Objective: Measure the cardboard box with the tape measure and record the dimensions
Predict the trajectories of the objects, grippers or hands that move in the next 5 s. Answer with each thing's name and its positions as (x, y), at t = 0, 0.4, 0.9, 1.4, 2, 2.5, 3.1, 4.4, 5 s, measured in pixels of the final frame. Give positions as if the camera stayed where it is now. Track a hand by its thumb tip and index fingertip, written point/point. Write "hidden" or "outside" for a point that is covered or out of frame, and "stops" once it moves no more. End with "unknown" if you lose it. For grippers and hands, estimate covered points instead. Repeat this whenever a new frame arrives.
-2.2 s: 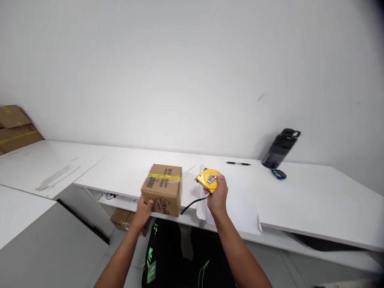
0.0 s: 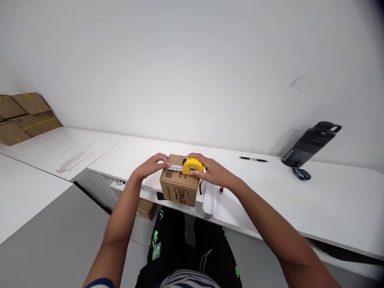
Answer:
small cardboard box with yellow tape: (179, 182) (179, 182) (179, 182) (184, 181) (184, 179) (184, 175) stops
yellow tape measure: (193, 166) (193, 165) (193, 166) (205, 166) (214, 165) (210, 175) stops
red pen: (221, 190) (221, 190) (221, 190) (221, 190) (221, 190) (223, 181) (244, 182) stops
left hand: (170, 165)/(167, 166) (168, 160)/(168, 162) (170, 161)/(171, 154) (172, 165)/(178, 159) stops
right hand: (191, 173)/(185, 159) (191, 172)/(186, 159) (190, 171)/(186, 157) (201, 172)/(197, 158) (211, 171)/(207, 155) (228, 175)/(224, 170) (236, 171)/(227, 178) (228, 175)/(230, 184) (229, 176)/(231, 185)

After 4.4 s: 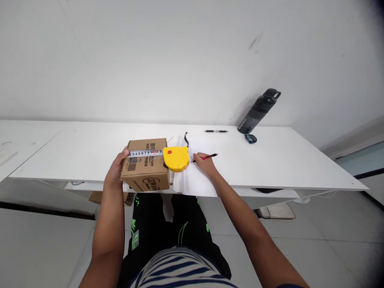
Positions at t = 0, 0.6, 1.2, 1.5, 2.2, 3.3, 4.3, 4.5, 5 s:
yellow tape measure: (176, 158) (176, 158) (176, 158) (176, 158) (176, 158) (171, 150) (141, 194) (139, 188) (147, 190)
red pen: (206, 158) (206, 158) (207, 158) (207, 158) (191, 162) stops
left hand: (130, 150)/(138, 145) (129, 150)/(138, 145) (129, 151)/(137, 145) (130, 151)/(138, 146) (127, 152)/(137, 144) (123, 158)/(123, 166) (153, 138)/(145, 140) (155, 142)/(148, 146) (148, 135)/(149, 144)
right hand: (194, 155)/(196, 162) (195, 155)/(197, 163) (195, 156)/(196, 163) (196, 155)/(198, 163) (197, 154)/(197, 148) (169, 159)/(169, 147) (126, 208)/(140, 180) (125, 199)/(133, 176) (136, 201)/(140, 182)

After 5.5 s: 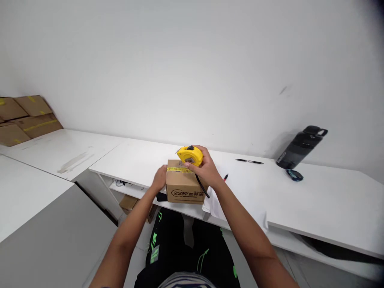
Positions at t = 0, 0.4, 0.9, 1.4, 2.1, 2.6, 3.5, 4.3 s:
small cardboard box with yellow tape: (185, 182) (187, 191) (188, 191) (188, 185) stops
yellow tape measure: (190, 156) (173, 164) (176, 166) (212, 177) (227, 186) (222, 185) (215, 177) (169, 164)
left hand: (167, 163)/(169, 169) (170, 174)/(167, 168) (169, 176)/(168, 168) (170, 173)/(171, 167) (170, 173)/(170, 167) stops
right hand: (185, 165)/(190, 149) (172, 170)/(169, 153) (177, 172)/(172, 159) (213, 184)/(209, 169) (228, 195)/(226, 176) (229, 198)/(234, 171) (212, 185)/(218, 168) (167, 172)/(167, 155)

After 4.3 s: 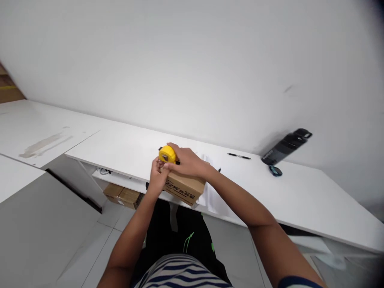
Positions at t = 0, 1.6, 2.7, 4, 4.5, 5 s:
yellow tape measure: (167, 155) (204, 151) (205, 151) (203, 152) (219, 165) (212, 194)
red pen: (219, 170) (233, 176) (235, 176) (235, 179) (234, 177) (232, 174)
left hand: (169, 162)/(162, 155) (206, 162)/(203, 141) (206, 163)/(204, 141) (206, 163)/(200, 139) (225, 185)/(213, 146) (206, 190)/(201, 181)
right hand: (166, 164)/(166, 145) (221, 171)/(221, 180) (222, 172)/(222, 181) (224, 171)/(220, 178) (210, 185)/(240, 157) (205, 199)/(210, 179)

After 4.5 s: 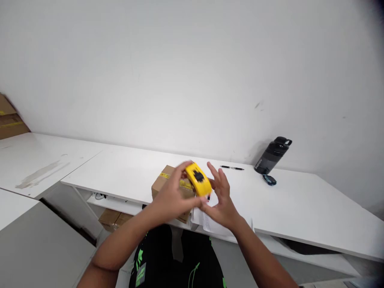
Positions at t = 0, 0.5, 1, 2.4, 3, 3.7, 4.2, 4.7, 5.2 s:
small cardboard box with yellow tape: (170, 189) (170, 189) (170, 189) (179, 193) (176, 189) (178, 190) (179, 191) (171, 189) (172, 182)
yellow tape measure: (199, 180) (197, 209) (222, 199) (218, 193) (200, 199) (202, 203) (199, 200) (218, 187) (198, 187)
red pen: (223, 190) (215, 187) stops
left hand: (205, 199)/(192, 162) (188, 205)/(188, 197) (157, 167)/(152, 171) (166, 178)/(165, 167) (166, 190)/(150, 178) (167, 172)/(171, 170) (167, 173)/(170, 170) (155, 174)/(156, 181) (154, 180)/(153, 180)
right hand: (196, 200)/(216, 171) (193, 216)/(191, 194) (218, 207)/(220, 190) (208, 196)/(217, 186) (192, 201)/(201, 191) (194, 204)/(203, 196) (191, 200)/(200, 192) (207, 189)/(220, 181) (192, 192)/(198, 181)

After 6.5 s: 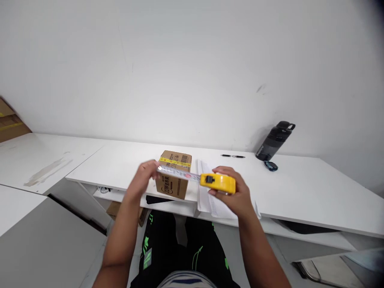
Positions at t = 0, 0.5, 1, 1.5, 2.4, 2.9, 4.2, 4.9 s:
yellow tape measure: (218, 183) (204, 165) (202, 166) (211, 202) (211, 194) stops
red pen: (215, 174) (215, 174) (215, 174) (215, 174) (210, 176) (231, 181) stops
left hand: (159, 162)/(157, 173) (166, 156)/(164, 155) (165, 156)/(160, 154) (180, 217)/(175, 181) (217, 205)/(211, 187) (214, 203)/(208, 187) stops
right hand: (209, 189)/(217, 172) (200, 169)/(205, 156) (198, 170)/(203, 158) (202, 202)/(220, 196) (221, 174)/(216, 171) (217, 172)/(219, 183) (217, 176)/(224, 184) (218, 175)/(223, 183)

